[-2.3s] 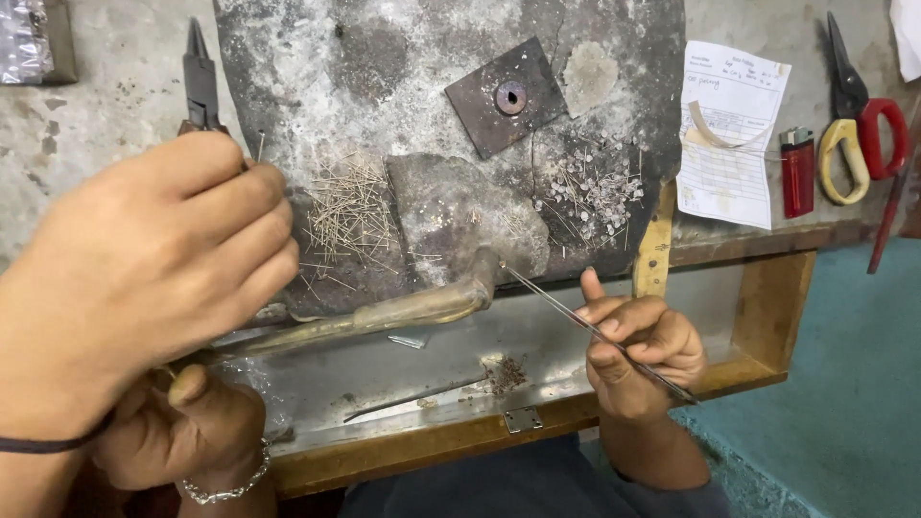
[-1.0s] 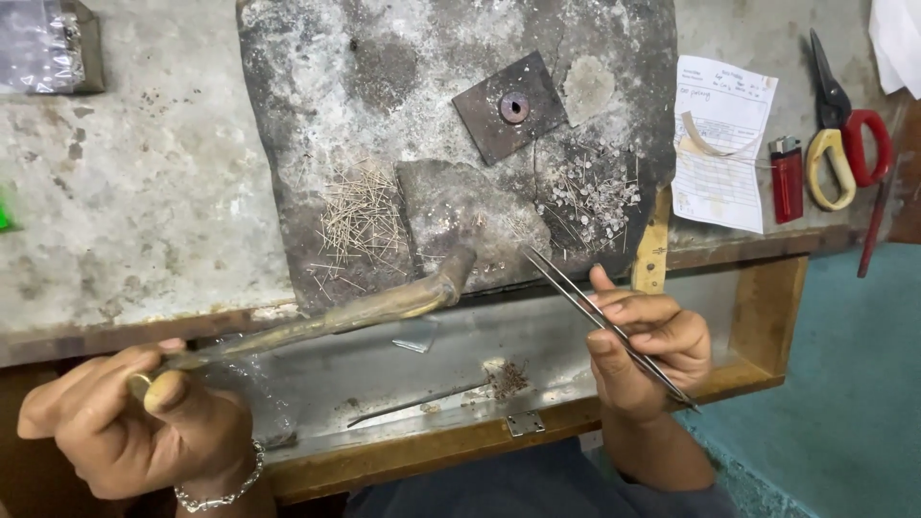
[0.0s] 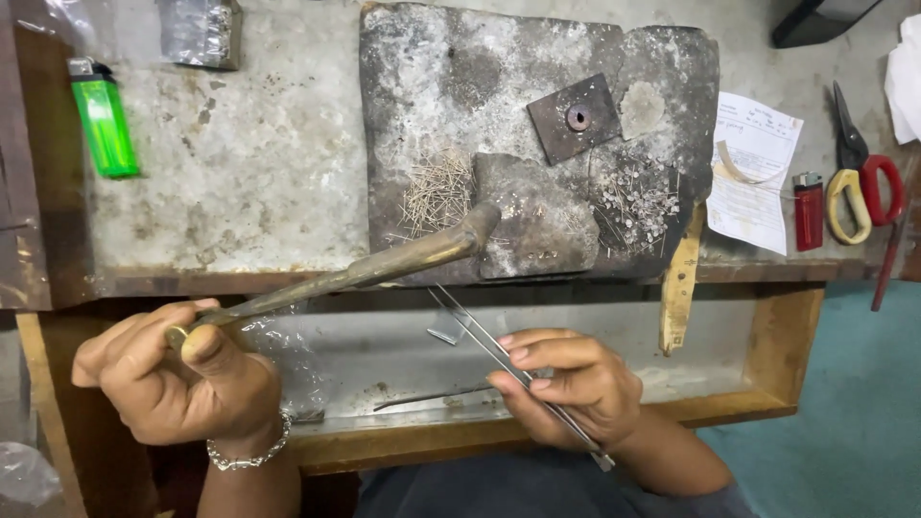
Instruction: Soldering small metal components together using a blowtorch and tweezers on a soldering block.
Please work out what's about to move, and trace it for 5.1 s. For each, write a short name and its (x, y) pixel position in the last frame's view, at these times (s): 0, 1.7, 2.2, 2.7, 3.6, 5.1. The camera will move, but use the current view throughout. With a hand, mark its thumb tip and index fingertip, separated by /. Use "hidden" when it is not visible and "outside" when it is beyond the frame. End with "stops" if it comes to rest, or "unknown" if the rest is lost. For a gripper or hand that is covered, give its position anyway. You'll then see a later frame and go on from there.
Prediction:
brass blowtorch: (348, 276) hidden hidden (45, 181) (394, 288) (387, 289)
long metal tweezers: (521, 377) (577, 241) (518, 233) (616, 254) (681, 330) (644, 299)
right hand: (498, 386)/(540, 386) (518, 243)/(565, 229) (469, 219)/(510, 224) (549, 237)/(584, 235) (633, 308)/(682, 334) (624, 307)/(664, 305)

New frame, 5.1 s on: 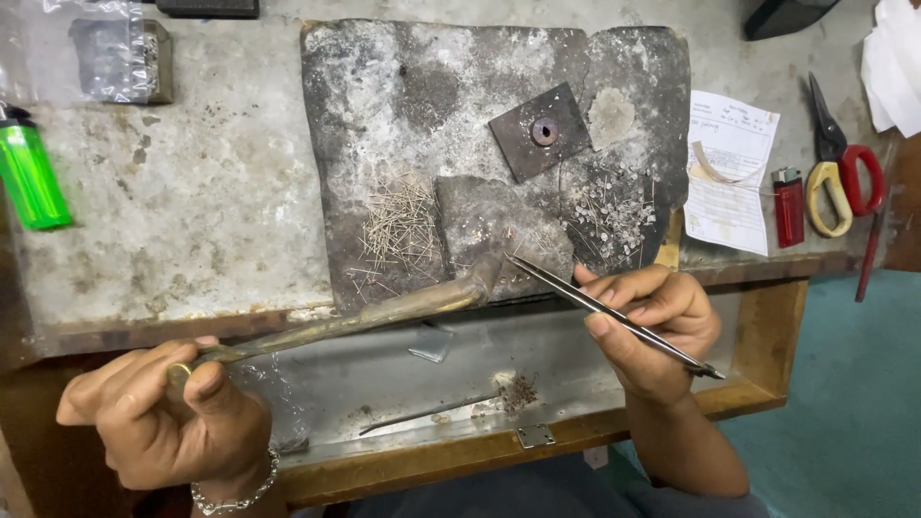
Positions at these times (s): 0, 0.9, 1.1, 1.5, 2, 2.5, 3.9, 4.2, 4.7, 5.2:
brass blowtorch: (345, 324) (339, 319) (339, 320) (341, 326) (342, 323) (359, 320) (381, 318) stops
long metal tweezers: (614, 317) (611, 319) (615, 340) (633, 339) (626, 333) (635, 330) (640, 317) (629, 309) stops
left hand: (197, 369)/(183, 365) (189, 376)/(172, 366) (173, 360)/(172, 366) (176, 360)/(175, 366) (186, 365)/(178, 362) (222, 361)/(203, 351) (248, 357)/(228, 347) (259, 351)/(238, 342) (244, 353)/(224, 346) (257, 347)/(235, 342)
right hand: (595, 325)/(635, 322) (601, 331)/(635, 331) (594, 346)/(628, 350) (613, 344)/(655, 343) (607, 335)/(643, 340) (616, 333)/(655, 336) (631, 319)/(665, 319) (626, 314)/(657, 314) (628, 308)/(665, 310) (616, 326)/(660, 328)

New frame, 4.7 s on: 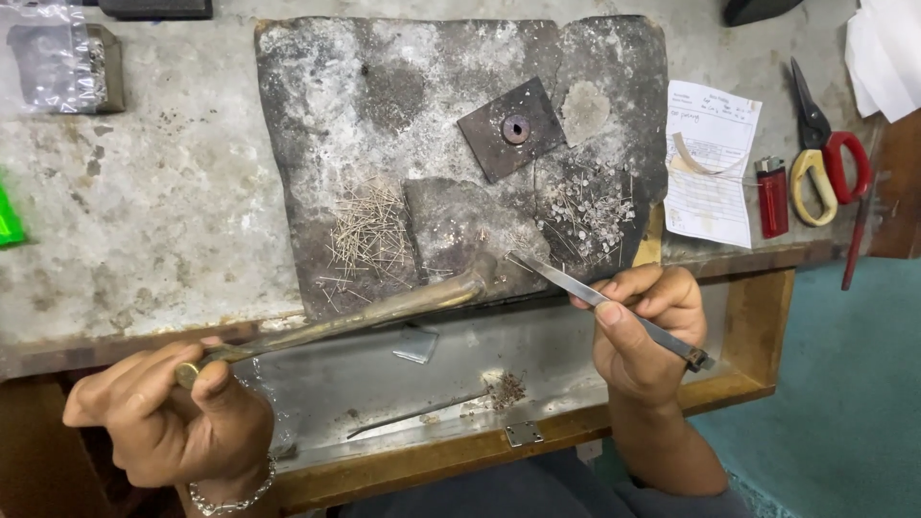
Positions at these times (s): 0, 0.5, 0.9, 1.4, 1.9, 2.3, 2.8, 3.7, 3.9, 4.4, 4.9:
brass blowtorch: (348, 322) (354, 321) (359, 316) (364, 313) (367, 313) (365, 316) (363, 316) (362, 312) stops
left hand: (207, 370)/(190, 362) (221, 363)/(202, 357) (232, 359)/(212, 350) (233, 353)/(212, 345) (234, 353)/(215, 342) (236, 358)/(213, 344) (233, 357)/(212, 345) (232, 349)/(215, 344) (235, 350)/(218, 339) (234, 350)/(215, 340) (229, 351)/(211, 342)
right hand: (607, 308)/(644, 309) (595, 326)/(639, 328) (598, 324)/(642, 325) (598, 328)/(640, 327) (597, 331)/(638, 329) stops

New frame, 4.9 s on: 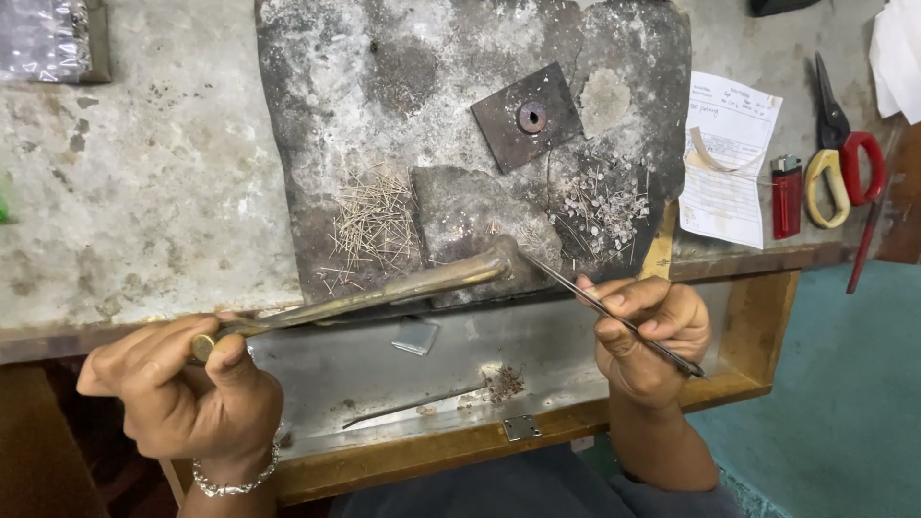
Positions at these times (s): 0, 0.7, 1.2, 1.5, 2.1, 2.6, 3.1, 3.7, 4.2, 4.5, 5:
brass blowtorch: (364, 299) (366, 301) (366, 301) (360, 301) (349, 302) (342, 302) (338, 301) (369, 308) stops
left hand: (227, 344)/(207, 334) (228, 339)/(220, 331) (228, 339)/(215, 329) (221, 342)/(196, 334) (206, 348)/(188, 343) (194, 350)/(178, 347) (197, 348)/(173, 345) (228, 348)/(211, 332) (232, 344)/(237, 329) (233, 345)/(230, 331) (228, 346)/(208, 331)

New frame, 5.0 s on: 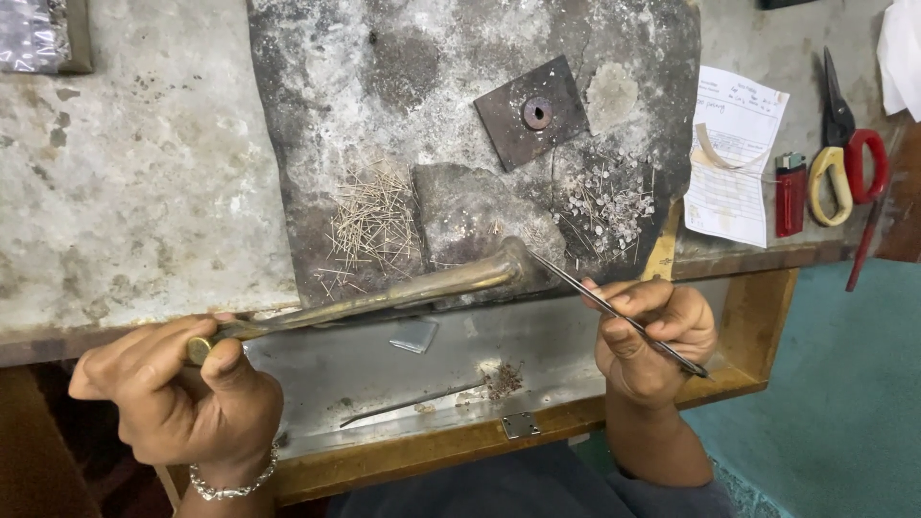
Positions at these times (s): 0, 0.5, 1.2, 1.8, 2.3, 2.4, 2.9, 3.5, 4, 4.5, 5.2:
brass blowtorch: (366, 302) (360, 301) (344, 305) (337, 307) (316, 308) (310, 310) (314, 317) (324, 316) (322, 314) (322, 311) (328, 318)
long metal tweezers: (616, 314) (612, 316) (607, 319) (627, 316) (622, 313) (622, 315) (577, 401) (634, 367) (620, 349) (621, 346) (655, 355)
left hand: (225, 349)/(203, 332) (215, 353)/(193, 337) (194, 359)/(173, 345) (192, 363)/(169, 348) (160, 369)/(143, 348) (156, 372)/(136, 349) (156, 381)/(140, 358) (167, 380)/(144, 368) (168, 373)/(146, 357) (170, 373)/(151, 354) (171, 370)/(153, 352)
right hand: (611, 328)/(650, 329) (608, 334)/(645, 336) (603, 340)/(640, 342) (632, 322)/(660, 321) (632, 322)/(659, 319) (633, 321)/(658, 321) (543, 396)/(576, 408) (621, 378)/(663, 383) (606, 355)/(646, 363) (608, 357)/(648, 363) (642, 366)/(683, 368)

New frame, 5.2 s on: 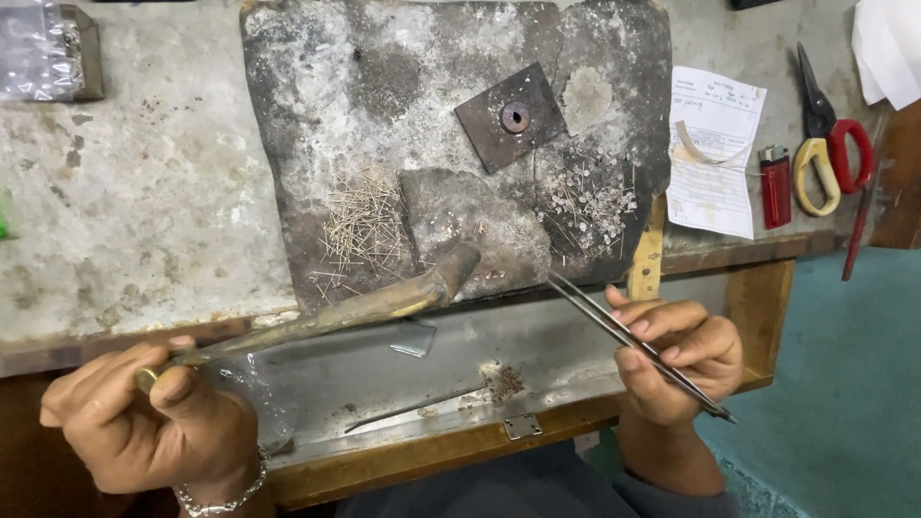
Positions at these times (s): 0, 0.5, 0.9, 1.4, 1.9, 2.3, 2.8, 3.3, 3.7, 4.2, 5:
brass blowtorch: (321, 321) (344, 319) (344, 320) (362, 325) (370, 330) (372, 329) (373, 328) (372, 329) (376, 333) (330, 336) (308, 340)
long metal tweezers: (640, 347) (670, 330) (669, 324) (626, 323) (625, 327) (625, 322) (624, 320) (626, 316) (635, 321) (632, 324) (589, 333)
left hand: (170, 371)/(156, 357) (209, 364)/(190, 352) (209, 364)/(190, 353) (228, 363)/(210, 348) (232, 367)/(212, 349) (231, 362)/(214, 352) (238, 366)/(214, 356) (236, 369)/(215, 352) (241, 379)/(218, 357) (180, 401)/(167, 377) (146, 417)/(139, 393)
right hand: (629, 358)/(668, 358) (661, 328)/(700, 344) (657, 323)/(702, 338) (611, 329)/(660, 325) (605, 331)/(653, 333) (611, 328)/(657, 327) (608, 324)/(653, 324) (619, 322)/(661, 321) (624, 329)/(666, 328) (620, 332)/(662, 332) (564, 336)/(618, 349)

